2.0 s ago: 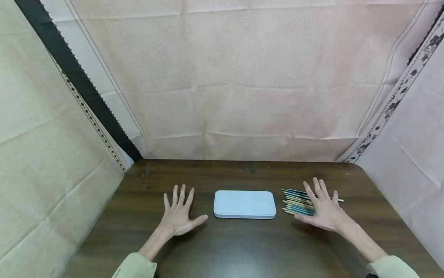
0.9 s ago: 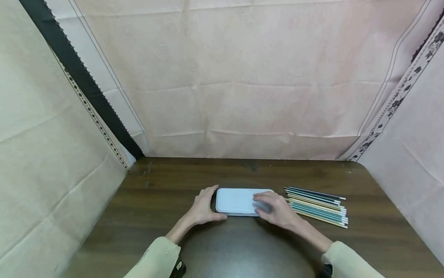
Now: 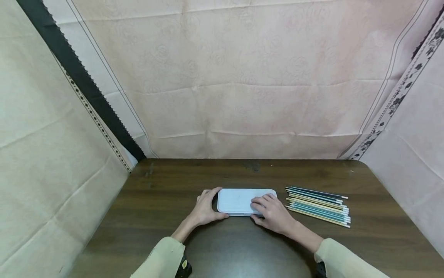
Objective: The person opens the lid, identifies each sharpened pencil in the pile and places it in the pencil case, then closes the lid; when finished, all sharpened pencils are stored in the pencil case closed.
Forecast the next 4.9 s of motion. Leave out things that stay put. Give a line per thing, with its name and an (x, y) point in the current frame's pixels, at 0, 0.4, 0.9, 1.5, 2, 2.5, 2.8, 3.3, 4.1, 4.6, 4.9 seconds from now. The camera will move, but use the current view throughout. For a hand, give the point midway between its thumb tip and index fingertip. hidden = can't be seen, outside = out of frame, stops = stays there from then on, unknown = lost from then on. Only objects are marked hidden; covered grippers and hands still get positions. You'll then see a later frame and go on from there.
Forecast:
light blue pencil case lid: (247, 201) (247, 200) (247, 196) (246, 183) (247, 179) stops
right hand: (249, 212) (249, 210) (252, 203) (267, 180) (272, 170) (273, 170) (275, 173) (312, 202) (332, 224) stops

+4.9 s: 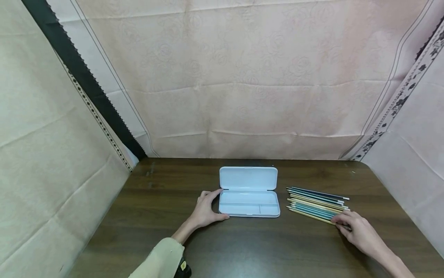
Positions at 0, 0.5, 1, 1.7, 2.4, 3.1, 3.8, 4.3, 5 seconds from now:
yellow pencil: (319, 219) (318, 218) (311, 213) (287, 204) (264, 200) (250, 201) stops
right hand: (333, 225) (331, 225) (321, 217) (296, 207) (275, 203) (263, 201) (259, 203) (268, 200) (321, 216)

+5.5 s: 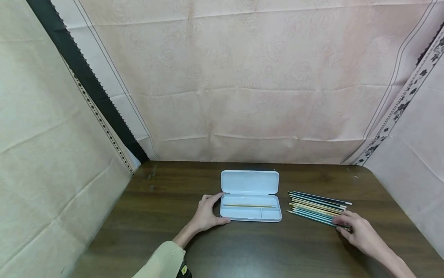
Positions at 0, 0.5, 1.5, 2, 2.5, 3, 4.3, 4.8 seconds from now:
light teal pencil: (320, 220) (320, 220) (313, 216) (298, 210) (284, 207) (269, 205) (251, 205) (251, 205)
right hand: (333, 226) (334, 228) (327, 222) (311, 215) (297, 211) (284, 209) (265, 208) (265, 208)

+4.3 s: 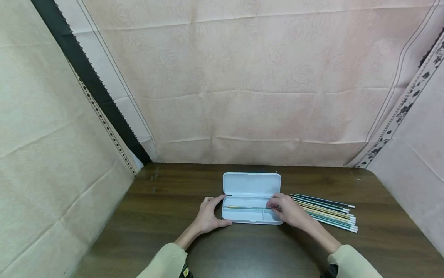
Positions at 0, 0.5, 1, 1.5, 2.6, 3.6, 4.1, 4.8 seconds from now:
dark teal pencil: (327, 222) (327, 222) (327, 222) hidden (325, 222) (314, 216) (301, 212) (276, 208)
right hand: (267, 210) (267, 211) (268, 210) (296, 211) (338, 228) (327, 222) (311, 216) (289, 211)

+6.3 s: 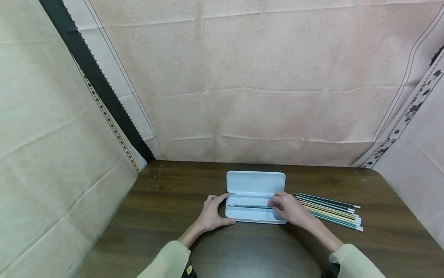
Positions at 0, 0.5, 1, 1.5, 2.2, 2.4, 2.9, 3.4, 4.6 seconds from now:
teal pencil: (332, 221) (332, 221) (332, 221) (332, 221) (332, 221) (330, 220) (330, 221) (330, 221) (319, 215)
right hand: (268, 209) (272, 209) (307, 211) (334, 222) (343, 228) (343, 228) (343, 227) (343, 227) (330, 221)

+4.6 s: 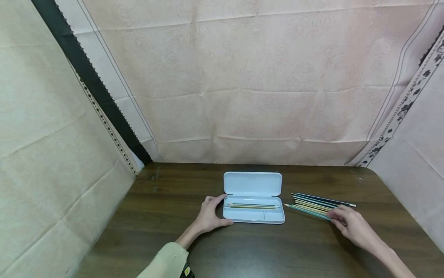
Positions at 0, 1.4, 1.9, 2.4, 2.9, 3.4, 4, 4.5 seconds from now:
teal pencil: (316, 214) (268, 204) (259, 203) (253, 202) stops
right hand: (327, 220) (282, 207) (273, 206) (267, 204) (264, 204) (293, 203) (328, 218) (339, 223)

